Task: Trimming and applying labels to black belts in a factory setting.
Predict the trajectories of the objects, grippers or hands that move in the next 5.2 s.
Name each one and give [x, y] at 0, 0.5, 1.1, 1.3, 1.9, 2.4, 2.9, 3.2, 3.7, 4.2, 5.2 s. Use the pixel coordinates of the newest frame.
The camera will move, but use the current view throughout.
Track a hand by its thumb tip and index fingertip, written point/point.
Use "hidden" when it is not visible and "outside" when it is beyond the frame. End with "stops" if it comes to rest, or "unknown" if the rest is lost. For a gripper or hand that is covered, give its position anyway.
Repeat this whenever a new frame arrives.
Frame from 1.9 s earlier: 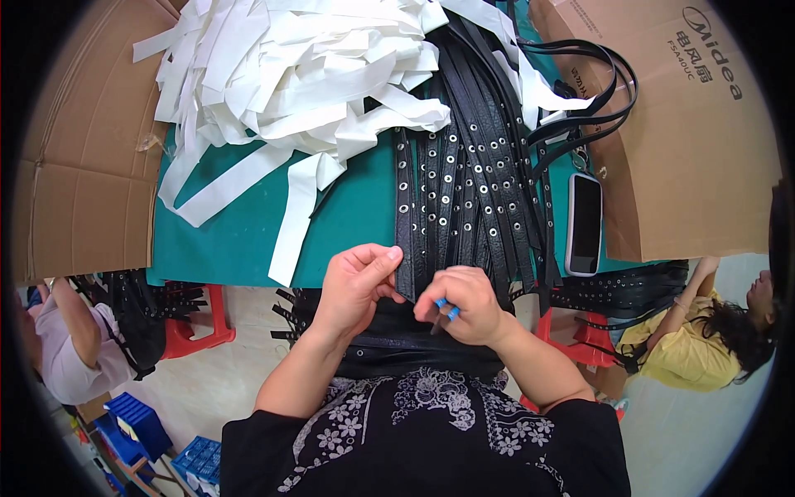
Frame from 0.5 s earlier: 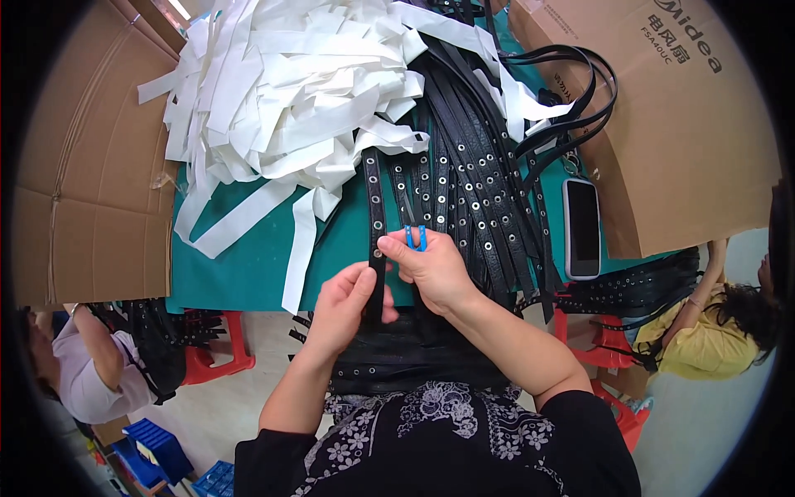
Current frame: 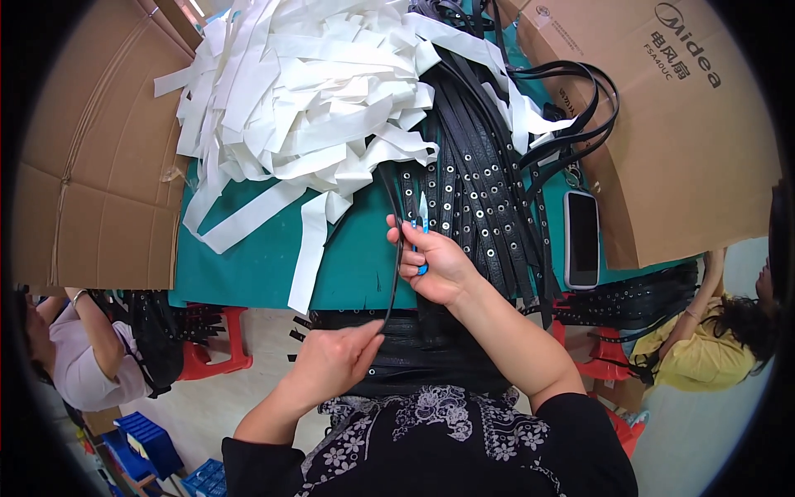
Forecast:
blue-handled thread snips: [424, 229] [507, 201] [588, 288] [616, 341] [541, 324] [484, 299] [460, 290] [442, 292] [437, 290] [449, 302] [438, 309]
black belt with eyelets: [399, 236] [427, 287] [514, 321] [513, 365] hidden hidden hidden hidden hidden hidden hidden
left hand: [377, 342]/[380, 329] [266, 428]/[255, 420] [416, 363]/[425, 334] [430, 384]/[442, 367] [436, 339]/[429, 336] [422, 309]/[426, 313] [414, 303]/[416, 297] [412, 305]/[417, 294] [407, 307]/[412, 292] [403, 307]/[413, 294] [400, 307]/[410, 306]
right hand: [407, 223]/[391, 222] [499, 193]/[484, 187] [594, 281]/[589, 262] [624, 337]/[621, 320] [528, 312]/[527, 306] [465, 301]/[458, 299] [447, 296]/[452, 281] [449, 299]/[451, 278] [443, 299]/[447, 281] [458, 308]/[463, 292] [446, 318]/[451, 299]

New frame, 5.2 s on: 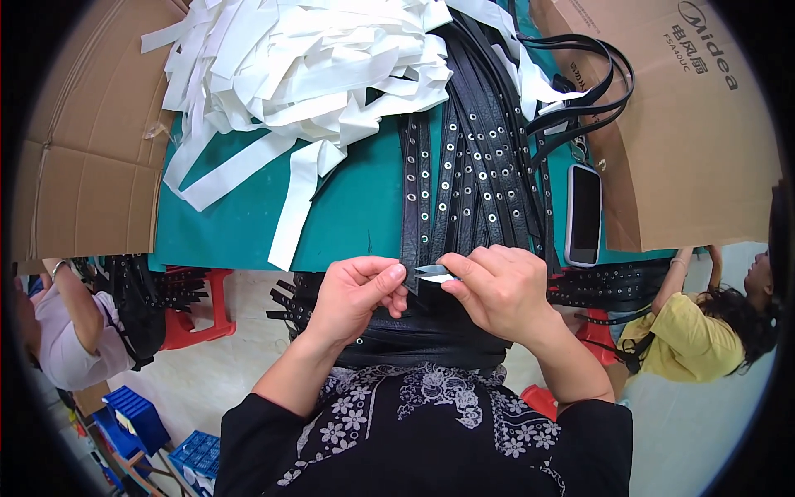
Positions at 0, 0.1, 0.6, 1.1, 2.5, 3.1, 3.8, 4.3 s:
blue-handled thread snips: [437, 273] [435, 274] [474, 220] [449, 230] [448, 269] [469, 229] [473, 243] [456, 255]
black belt with eyelets: [410, 199] [411, 200] [412, 208] [430, 219] [454, 209] [441, 195] [418, 200] [426, 200]
left hand: [395, 269]/[405, 270] [397, 271]/[407, 273] [398, 266]/[410, 277] [406, 290]/[416, 280] [427, 281]/[440, 287] [389, 272]/[415, 279] [417, 268]/[420, 267] [429, 281]/[430, 267]
right hand: [446, 283]/[452, 263] [444, 285]/[450, 265] [467, 230]/[453, 213] [420, 241]/[424, 245] [455, 278]/[467, 260] [450, 229]/[437, 240] [473, 249]/[470, 231] [465, 262]/[469, 243]

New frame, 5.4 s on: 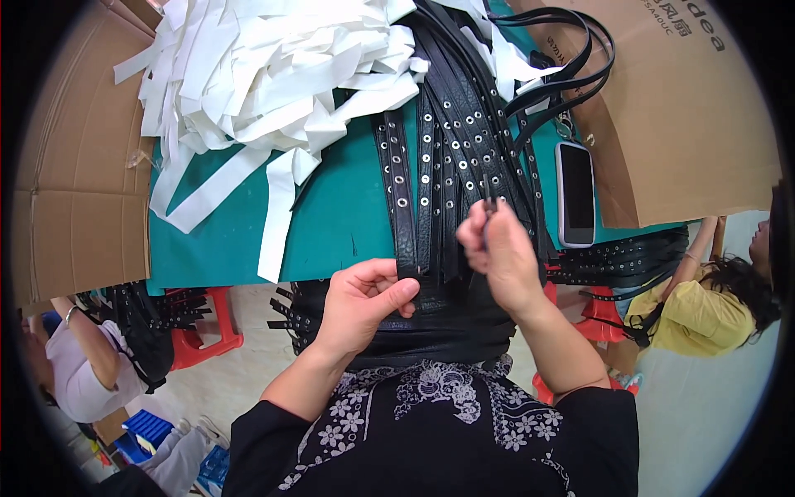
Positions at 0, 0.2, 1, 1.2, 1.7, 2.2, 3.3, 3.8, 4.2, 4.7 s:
blue-handled thread snips: [489, 211] [446, 221] [431, 203] [453, 184] [503, 191] [571, 199] [560, 288] [469, 253] [435, 236] [444, 265]
black belt with eyelets: [401, 199] [399, 199] [388, 207] [399, 221] [415, 244] [467, 283] hidden hidden hidden hidden
black belt with eyelets: hidden hidden hidden [412, 195] [412, 195] [412, 195] [412, 195] [402, 207] [388, 195] [378, 197]
left hand: [410, 284]/[413, 270] [388, 278]/[396, 267] [336, 311]/[358, 323] [311, 355]/[321, 358] [323, 330]/[310, 296] [349, 355]/[359, 341] [485, 359]/[488, 347] [407, 276]/[391, 269] [404, 281]/[396, 254] [398, 282]/[392, 254]
right hand: [487, 210]/[466, 232] [402, 246]/[433, 235] [400, 200]/[418, 192] [433, 172]/[450, 169] [485, 183]/[503, 184] [559, 196]/[571, 191] [555, 297]/[560, 280] [446, 254]/[452, 246] [406, 244]/[415, 251] [448, 274]/[463, 249]

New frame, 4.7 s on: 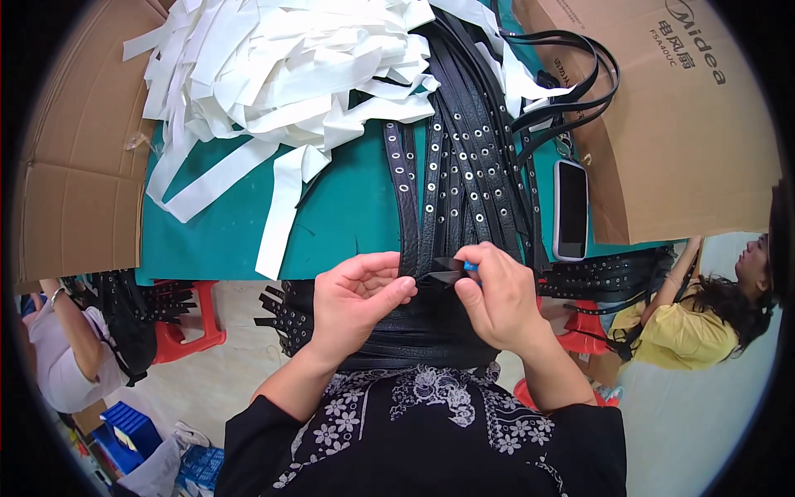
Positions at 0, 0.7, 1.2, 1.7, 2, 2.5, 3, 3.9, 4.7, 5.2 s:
blue-handled thread snips: [452, 270] [431, 269] [431, 270] [427, 270] [434, 250] [451, 247] [448, 251] [437, 257] [443, 258] [459, 250]
black belt with eyelets: [405, 199] [407, 200] [409, 201] [407, 201] [407, 200] [406, 199] [423, 195] [414, 199] [417, 197] [424, 197]
left hand: [405, 284]/[400, 256] [406, 286]/[404, 258] [409, 287]/[407, 256] [408, 285]/[405, 255] [405, 284]/[402, 255] [399, 284]/[399, 262] [371, 260]/[395, 275] [425, 288]/[423, 265] [437, 282]/[431, 259] [439, 280]/[431, 263]
right hand: [456, 278]/[471, 256] [443, 280]/[450, 257] [446, 280]/[450, 257] [440, 280]/[444, 256] [453, 257]/[459, 237] [426, 253]/[422, 259] [434, 240]/[421, 249] [446, 266]/[450, 243] [450, 268]/[457, 252] [465, 256]/[469, 244]

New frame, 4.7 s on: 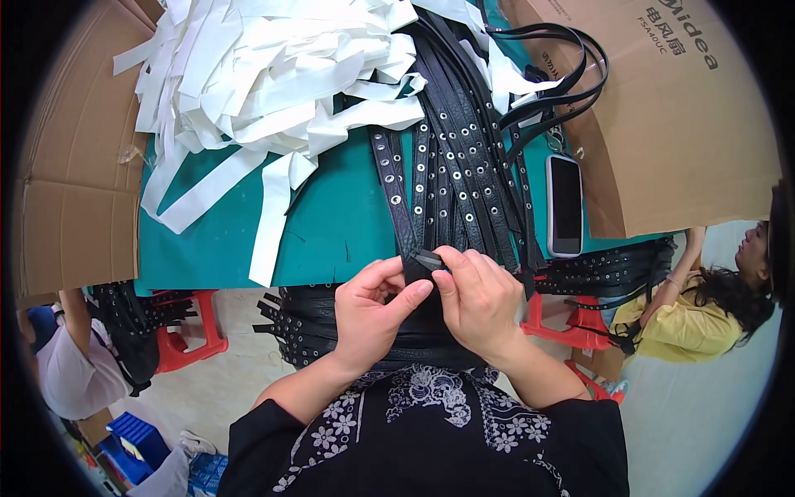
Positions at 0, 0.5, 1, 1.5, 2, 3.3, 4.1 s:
blue-handled thread snips: [431, 261] [448, 252] [433, 259] [428, 261] [432, 239] [429, 289] [417, 293]
black belt with eyelets: [396, 201] [399, 201] [394, 205] [394, 208] [394, 210] [385, 216] [386, 217]
left hand: [426, 285]/[420, 262] [428, 282]/[420, 266] [411, 292]/[410, 266] unknown
right hand: [438, 270]/[445, 254] [453, 257]/[458, 245] [444, 266]/[445, 245] [440, 269]/[441, 247] [405, 250]/[405, 256] [434, 296]/[440, 273] [426, 301]/[434, 280]

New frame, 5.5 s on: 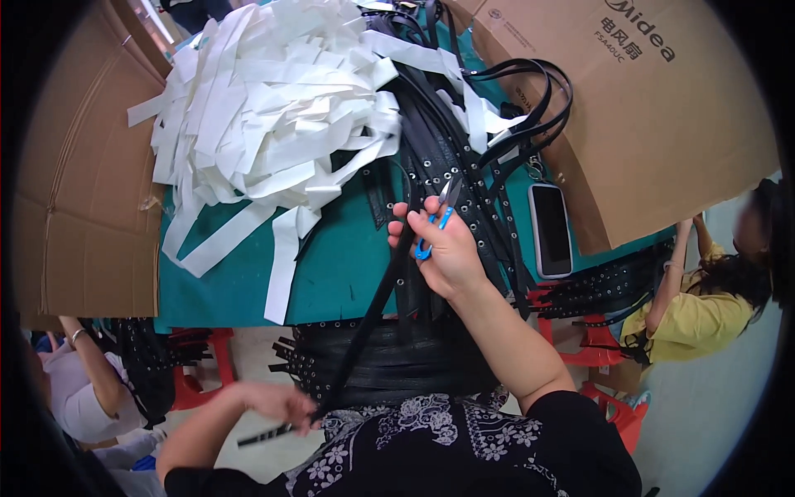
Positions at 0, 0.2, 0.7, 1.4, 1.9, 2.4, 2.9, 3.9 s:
blue-handled thread snips: [439, 219] [438, 251] [507, 257] [492, 268] [579, 326] [541, 335] [496, 301] [429, 294]
black belt with eyelets: [385, 292] [396, 298] [430, 309] [399, 306] [429, 364] hidden hidden hidden
black belt with eyelets: hidden hidden hidden hidden hidden hidden [446, 248] [400, 243]
left hand: [307, 425]/[312, 431] [314, 413]/[318, 402] [377, 376]/[378, 391] [339, 344]/[344, 342] [369, 388]/[379, 356] [490, 401]/[502, 379] [414, 399]/[435, 392] [392, 303]/[394, 296]
right hand: [414, 215]/[428, 210] [409, 251]/[427, 247] [481, 252]/[496, 252] [488, 259]/[500, 241] [568, 317]/[584, 311] [523, 328]/[528, 323] [472, 311]/[474, 320] [434, 300]/[441, 280]

